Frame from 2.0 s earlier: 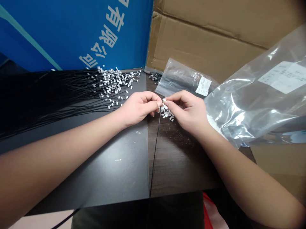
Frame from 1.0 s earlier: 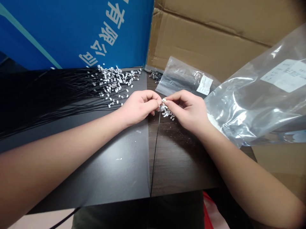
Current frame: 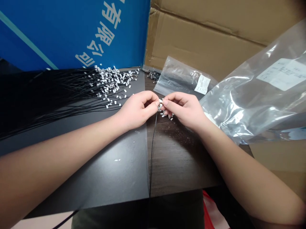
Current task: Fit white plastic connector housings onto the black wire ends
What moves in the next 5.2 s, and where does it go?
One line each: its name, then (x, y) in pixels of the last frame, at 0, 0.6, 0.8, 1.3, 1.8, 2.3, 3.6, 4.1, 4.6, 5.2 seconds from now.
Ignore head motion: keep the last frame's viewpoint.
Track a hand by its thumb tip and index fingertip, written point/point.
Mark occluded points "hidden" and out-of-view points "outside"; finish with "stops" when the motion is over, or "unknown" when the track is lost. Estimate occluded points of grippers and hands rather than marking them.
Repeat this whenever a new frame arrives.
thin black wire: (152, 151) (152, 151) (152, 152) (148, 151) (150, 150) (153, 151) (148, 154) (142, 155) (137, 155) (135, 156)
left hand: (159, 103)/(158, 107) (160, 107)/(159, 110) (159, 107)/(159, 110) (160, 109)/(159, 112) (160, 106)/(159, 109) (162, 105)/(159, 108) (162, 111)/(159, 114) (162, 109)/(157, 112) (165, 107)/(159, 111) (161, 115)/(158, 118)
right hand: (160, 103)/(163, 106) (163, 106)/(164, 109) (163, 106)/(164, 109) (164, 107)/(164, 111) (161, 106)/(164, 109) (161, 104)/(164, 107) (160, 107)/(163, 111) (166, 97)/(169, 104) (161, 102)/(166, 108) (162, 111)/(164, 117)

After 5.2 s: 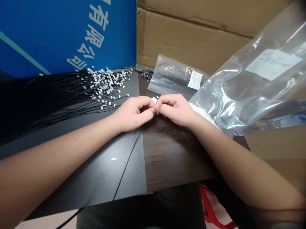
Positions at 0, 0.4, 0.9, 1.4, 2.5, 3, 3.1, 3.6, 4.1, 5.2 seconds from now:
thin black wire: (131, 154) (118, 158) (127, 143) (118, 159) (130, 130) (123, 62) (95, 57) (47, 72) hidden hidden
small white connector housing: hidden hidden hidden hidden hidden (172, 21) (156, 43) hidden hidden hidden
left hand: (155, 112)/(152, 115) (153, 109)/(150, 112) (155, 118)/(150, 122) (164, 112)/(154, 118) (155, 113)/(151, 117) (118, 72)/(115, 79) (98, 63)/(96, 66) (71, 74)/(62, 64) (206, 171)/(183, 169) (199, 177)/(188, 170)
right hand: (155, 108)/(158, 114) (165, 97)/(164, 101) (181, 78)/(183, 86) (157, 105)/(158, 111) (184, 76)/(188, 85) (182, 68)/(177, 86) (177, 74)/(173, 91) (173, 77)/(170, 94) (166, 85)/(167, 95) (147, 73)/(146, 75)

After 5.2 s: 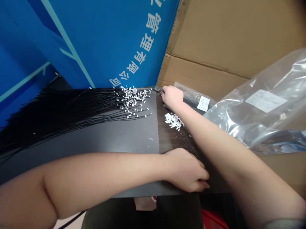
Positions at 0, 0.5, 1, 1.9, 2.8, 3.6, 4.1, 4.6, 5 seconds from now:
thin black wire: hidden (178, 71) (177, 119) (175, 227) (175, 218) (175, 219) stops
left hand: (209, 188)/(198, 182) (209, 189)/(197, 182) (208, 188)/(194, 181) (171, 112)/(167, 113) (168, 121)/(166, 122) (168, 121)/(166, 121) (167, 120)/(168, 119) (167, 120)/(167, 121) (171, 124)/(171, 119)
right hand: (165, 92)/(163, 94) (188, 45)/(180, 51) unknown

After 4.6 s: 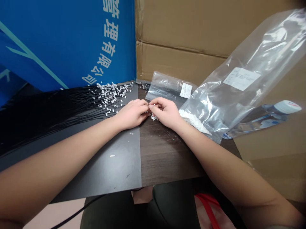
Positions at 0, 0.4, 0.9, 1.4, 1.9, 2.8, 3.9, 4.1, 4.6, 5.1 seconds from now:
left hand: (148, 114)/(149, 114) (152, 117)/(154, 112) (151, 117)/(151, 115) (151, 116)/(149, 115) (151, 114)/(149, 115) (146, 105)/(146, 108) (145, 102)/(146, 101) (144, 102)/(145, 101) (147, 102)/(146, 102) (149, 105)/(148, 102)

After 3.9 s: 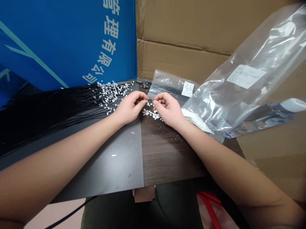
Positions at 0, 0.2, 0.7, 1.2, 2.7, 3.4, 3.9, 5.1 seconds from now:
left hand: (146, 101)/(147, 100) (145, 101)/(146, 100) (149, 101)/(147, 101) (150, 104)/(149, 101) (154, 102)/(151, 105) (153, 102)/(150, 105) (152, 104)/(150, 105) (150, 100)/(147, 101)

